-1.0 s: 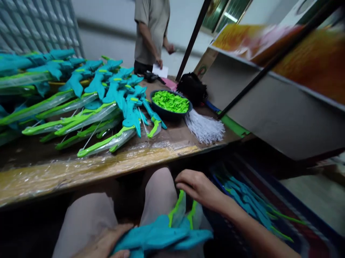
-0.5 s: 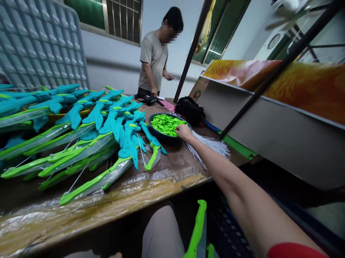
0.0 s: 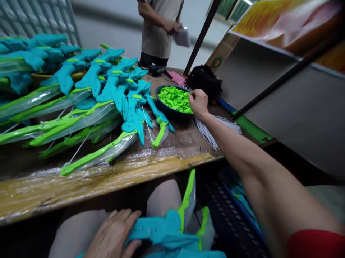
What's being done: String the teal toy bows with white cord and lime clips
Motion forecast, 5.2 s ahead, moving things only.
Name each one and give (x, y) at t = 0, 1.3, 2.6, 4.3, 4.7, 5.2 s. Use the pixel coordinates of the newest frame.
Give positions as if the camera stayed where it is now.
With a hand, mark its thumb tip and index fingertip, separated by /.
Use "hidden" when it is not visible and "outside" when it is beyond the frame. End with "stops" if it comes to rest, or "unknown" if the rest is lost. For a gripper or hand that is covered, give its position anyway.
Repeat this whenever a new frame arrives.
teal toy bow with lime tips: hidden hidden hidden (91, 117) (103, 124) (91, 165)

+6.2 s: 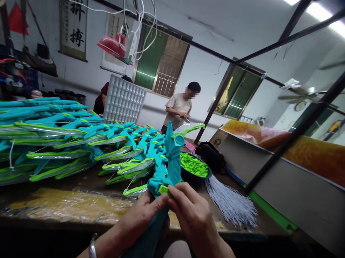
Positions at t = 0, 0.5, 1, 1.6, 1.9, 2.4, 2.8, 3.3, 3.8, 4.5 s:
teal toy bow with lime tips: (160, 189) (167, 182) (172, 178) (169, 188) (169, 189) (170, 182) (170, 187) (172, 189) (173, 189) (167, 185)
lime plastic clip: (164, 191) (169, 188) (176, 184) (177, 192) (176, 193) (174, 187) (176, 191) (178, 194) (178, 193) (177, 185)
left hand: (170, 192)/(169, 200) (175, 187)/(174, 199) (183, 182)/(181, 201) (187, 195)/(184, 205) (186, 193)/(184, 202) (183, 188)/(181, 203) (185, 197)/(178, 205) (187, 200)/(182, 208) (184, 220)/(184, 210) (181, 213)/(185, 205)
right hand: (172, 196)/(165, 188) (172, 192)/(177, 166) (184, 188)/(191, 158) (191, 202)/(180, 185) (190, 207)/(177, 188) (190, 200)/(176, 182) (190, 198)/(178, 184) (191, 202)/(179, 186) (188, 200)/(178, 186) (187, 191)/(177, 180)

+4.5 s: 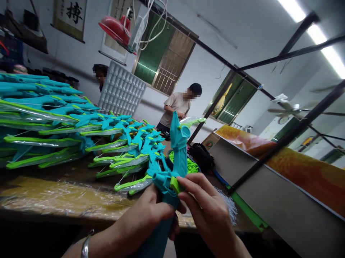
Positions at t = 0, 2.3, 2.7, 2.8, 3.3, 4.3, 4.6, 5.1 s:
teal toy bow with lime tips: (167, 185) hidden outside outside outside outside outside outside
white cord: hidden hidden hidden (208, 210) outside outside outside outside

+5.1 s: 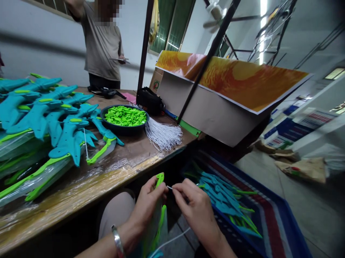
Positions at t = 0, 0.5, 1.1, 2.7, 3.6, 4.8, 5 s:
teal toy bow with lime tips: (151, 233) (154, 236) (152, 247) outside hidden hidden hidden
white cord: (178, 237) (173, 231) (172, 235) hidden hidden hidden hidden
left hand: (169, 182)/(166, 179) (174, 185)/(178, 177) (175, 184)/(178, 177) unknown
right hand: (175, 187)/(171, 194) (172, 183)/(168, 187) (172, 182)/(168, 187) unknown

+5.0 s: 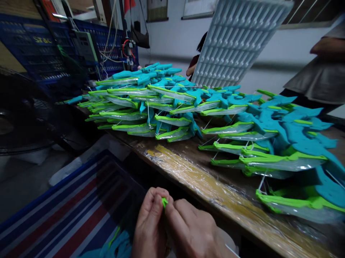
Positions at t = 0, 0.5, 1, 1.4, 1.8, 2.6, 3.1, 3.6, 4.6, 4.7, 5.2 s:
teal toy bow with lime tips: (164, 204) (166, 202) (170, 200) (180, 229) (176, 236) (177, 237) (177, 238) (177, 237) (178, 242) (178, 242) (180, 246)
white cord: (231, 250) (233, 244) (206, 224) (187, 209) (176, 198) (173, 213) (177, 201) (174, 202) (179, 206) (179, 207) (183, 218)
left hand: (161, 194)/(164, 197) (163, 193)/(168, 200) (168, 191)/(171, 194) (175, 195)/(178, 198) (176, 200)/(175, 206) (174, 201)/(178, 208) (177, 200)/(178, 206) (176, 203)/(177, 203) (180, 201)/(180, 213) (180, 201)/(179, 212) (180, 205)/(179, 213)
right hand: (170, 215)/(160, 198) (175, 204)/(169, 215) (177, 199)/(170, 205) (189, 167)/(186, 176) (183, 202)/(181, 209) (172, 195)/(179, 205) (180, 207)/(177, 215) (181, 203)/(178, 208) (185, 208)/(181, 214) (185, 208)/(181, 215) (181, 204)/(184, 208)

